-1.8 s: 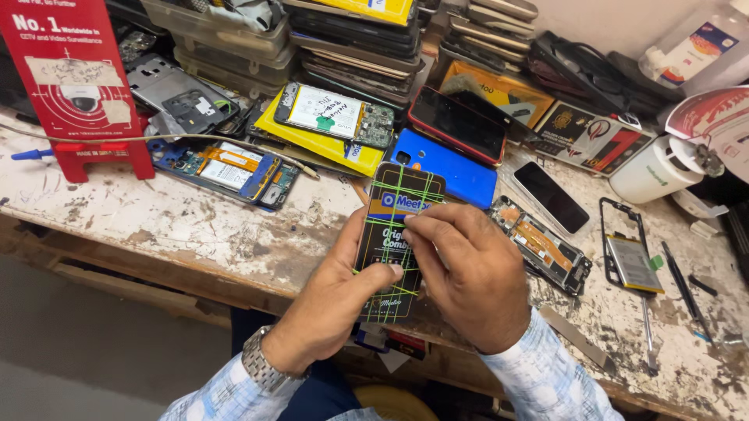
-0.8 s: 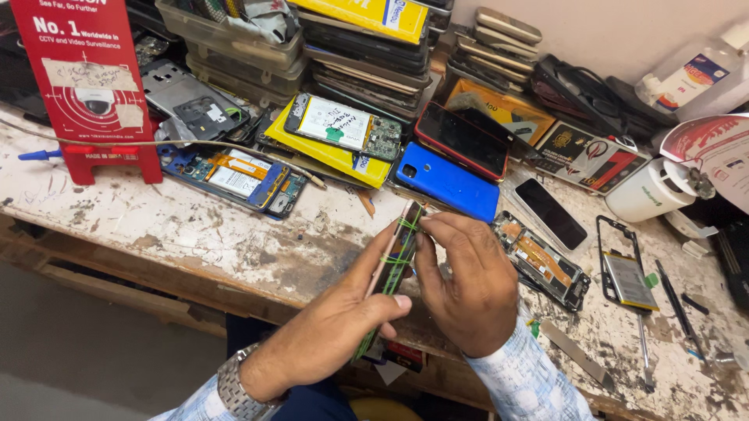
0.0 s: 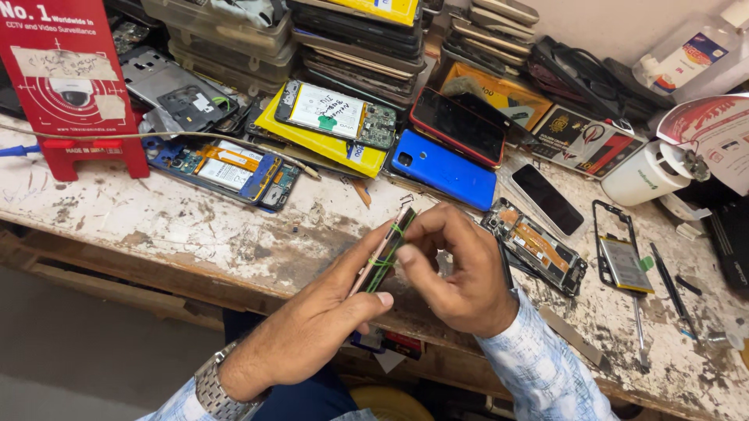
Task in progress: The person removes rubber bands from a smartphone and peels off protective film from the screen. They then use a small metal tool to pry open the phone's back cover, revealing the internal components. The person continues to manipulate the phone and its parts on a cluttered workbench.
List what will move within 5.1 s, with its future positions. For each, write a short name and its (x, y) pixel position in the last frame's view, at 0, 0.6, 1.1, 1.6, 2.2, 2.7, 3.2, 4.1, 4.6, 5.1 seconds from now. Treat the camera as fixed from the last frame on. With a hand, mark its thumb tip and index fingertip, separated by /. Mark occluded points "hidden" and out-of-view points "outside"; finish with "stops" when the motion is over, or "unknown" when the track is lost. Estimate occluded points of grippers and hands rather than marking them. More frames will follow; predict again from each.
smartphone with printed screen film: (382, 260) (370, 268) (326, 260) (363, 258) (365, 263) (391, 257) (369, 246) (349, 233) (352, 217) (369, 226)
green rubber band: (398, 232) (462, 160) (375, 229) stops
green rubber band: (382, 263) (365, 271) (332, 238) (371, 246) (372, 252) (438, 200) (469, 203) hidden hidden (407, 220)
yellow rubber band: hidden hidden (318, 303) (345, 306) (346, 302) hidden hidden (346, 273) (353, 254) (365, 269)
left hand: (383, 299)/(389, 220) (364, 313)/(372, 231) (283, 231)/(358, 232) (347, 251)/(372, 217) (354, 254)/(379, 220) (377, 287)/(398, 228) (349, 275)/(367, 234) (314, 204)/(379, 206) (318, 190)/(380, 196) (346, 198)/(385, 193)
right hand: (404, 250)/(416, 240) (465, 167)/(471, 166) (401, 215)/(401, 204) (389, 256)/(394, 247) (385, 260)/(388, 254) (441, 183)/(438, 175) (489, 184)/(498, 181) (404, 207)/(408, 193) (407, 248)/(400, 235) (377, 281)/(378, 271)

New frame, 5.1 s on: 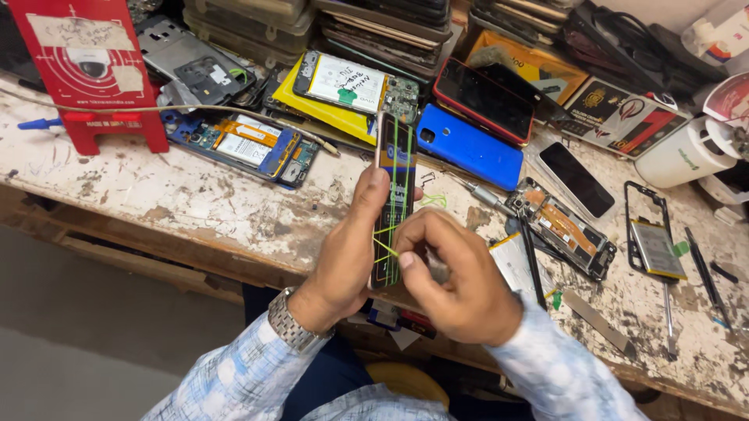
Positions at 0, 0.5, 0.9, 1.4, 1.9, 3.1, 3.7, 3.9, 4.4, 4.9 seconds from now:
smartphone with printed screen film: (393, 201) (365, 193) (313, 170) (368, 192) (435, 271) (337, 154) (369, 142) (413, 181) (445, 195) (441, 184)
yellow rubber band: (389, 246) (387, 229) (439, 230) (466, 217) stops
green rubber band: hidden hidden hidden hidden (450, 271) (408, 202) (426, 227) (432, 235) stops
green rubber band: hidden hidden hidden hidden (418, 267) (325, 159) (362, 158) (433, 191) (473, 204) (469, 203)
left hand: (370, 171)/(411, 167) (328, 152)/(380, 159) (261, 143)/(324, 138) (373, 182)/(393, 152) (442, 274)/(467, 250) (341, 147)/(345, 121) (357, 149)/(369, 119) (383, 200)/(402, 186) (414, 215)/(430, 202) (416, 206)/(431, 186)
right hand: (402, 258)/(403, 248) (397, 279)/(408, 268) (426, 247)/(451, 252) (470, 166)/(469, 153) (517, 138)/(491, 190) (421, 184)/(408, 171) (435, 196)/(442, 163) (497, 163)/(507, 155) (552, 135)/(548, 165) (547, 121)/(542, 160)

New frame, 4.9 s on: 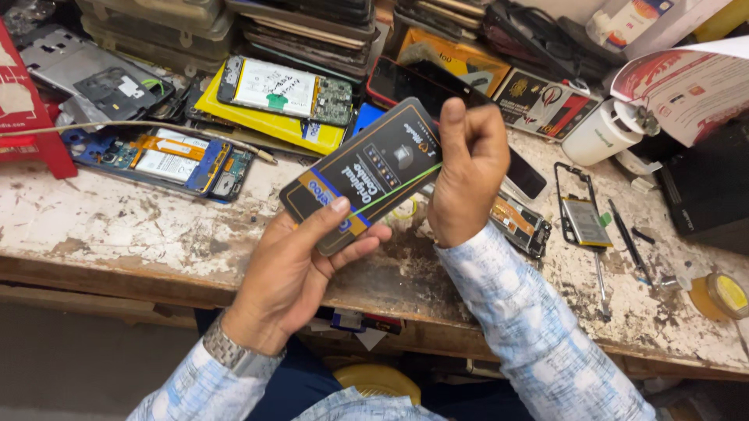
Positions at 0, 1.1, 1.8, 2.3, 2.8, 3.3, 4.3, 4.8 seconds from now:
smartphone with printed screen film: (365, 175) (454, 184) (325, 198) (329, 212) (346, 207) (349, 210) (332, 201) (336, 201)
green rubber band: (396, 192) (332, 233) hidden hidden hidden hidden hidden hidden
left hand: (339, 201)/(356, 179) (351, 164)/(360, 157) (341, 245)/(334, 210) (345, 259)/(340, 223) (351, 254)/(347, 220) (350, 255)/(347, 218) (343, 247)/(341, 211) (343, 245)/(338, 207)
right hand: (457, 104)/(459, 142) (492, 164)/(497, 146) (379, 277)/(401, 251) (383, 270)/(399, 251) (382, 273)/(399, 260) (378, 267)/(396, 250) (375, 259)/(387, 241) (372, 264)/(392, 242)

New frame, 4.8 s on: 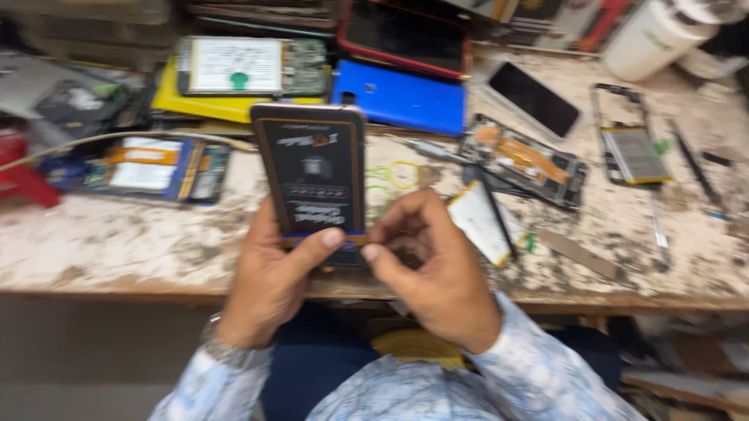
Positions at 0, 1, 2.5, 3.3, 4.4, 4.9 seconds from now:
smartphone with printed screen film: (314, 185) (314, 190) (326, 184) (323, 184) (302, 180) (296, 193)
small SIM tray with card: hidden hidden (363, 247) (371, 246) (379, 258) (376, 259)
left hand: (331, 236)/(319, 192) (333, 240)/(322, 194) (335, 224)/(333, 187) (334, 216)/(331, 184) (318, 211)/(311, 177) (310, 225)/(307, 191)
right hand: (368, 254)/(386, 224) (374, 251)/(393, 232) (375, 246)/(376, 221) (393, 246)/(371, 232) (400, 252)/(390, 243) (401, 259)/(398, 240)

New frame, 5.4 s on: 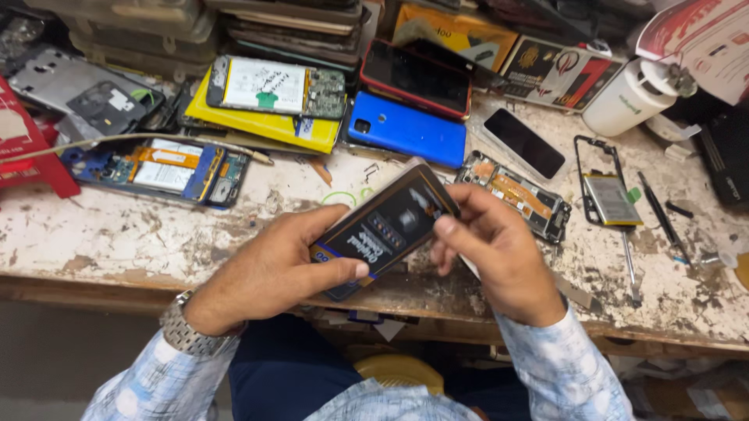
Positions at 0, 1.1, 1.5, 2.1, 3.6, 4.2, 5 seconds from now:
smartphone with printed screen film: (380, 230) (361, 202) (367, 149) (330, 176) (330, 216) stops
flat metal pry tool: (576, 295) (576, 295) (576, 295) (576, 295) (451, 269) stops
left hand: (366, 271)/(373, 240) (375, 205)/(370, 143) (353, 143)/(269, 70) (360, 195)/(324, 143) (363, 236)/(326, 182) (366, 239)/(330, 195) (368, 242)/(322, 184)
right hand: (447, 220)/(435, 192) (420, 209)/(423, 153) (424, 203)/(444, 196) (425, 220)/(424, 199) (425, 262)/(422, 249) (425, 263)/(424, 252) (413, 260)/(423, 255)

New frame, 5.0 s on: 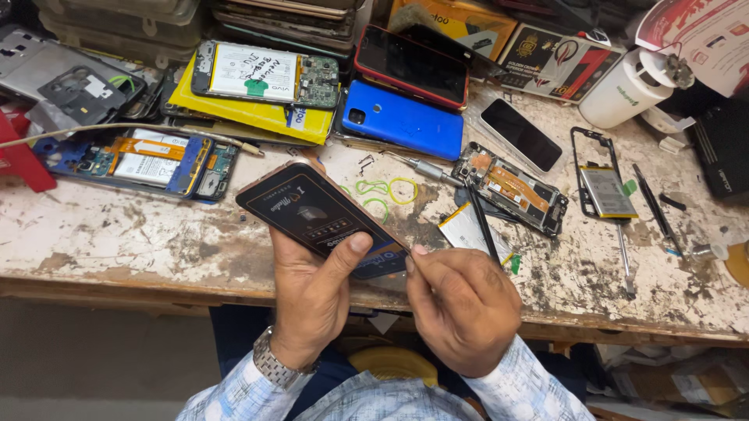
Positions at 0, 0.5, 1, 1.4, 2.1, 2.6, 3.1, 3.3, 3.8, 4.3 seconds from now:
smartphone with printed screen film: (322, 220) (312, 228) (305, 212) (327, 221) (330, 221) (363, 236) (377, 225) (384, 221) (425, 278) (344, 209)
flat metal pry tool: (446, 271) (443, 271) (460, 232) hidden hidden (468, 253) stops
left hand: (363, 242)/(314, 180) (359, 247)/(313, 197) (338, 232)/(297, 171) (365, 245)/(327, 187) (370, 241)/(337, 192) (391, 259)/(368, 192) (393, 259)/(386, 192) (382, 260)/(379, 218) (382, 295)/(413, 243) (359, 219)/(358, 188)
right hand: (411, 259)/(422, 255) (416, 255)/(422, 246) (441, 230)/(445, 221) (416, 253)/(414, 228) (412, 248)/(427, 232) (411, 230)/(436, 197) (454, 197)/(437, 181) (470, 209)/(472, 179) (436, 241)/(430, 211) (523, 231)/(527, 225)

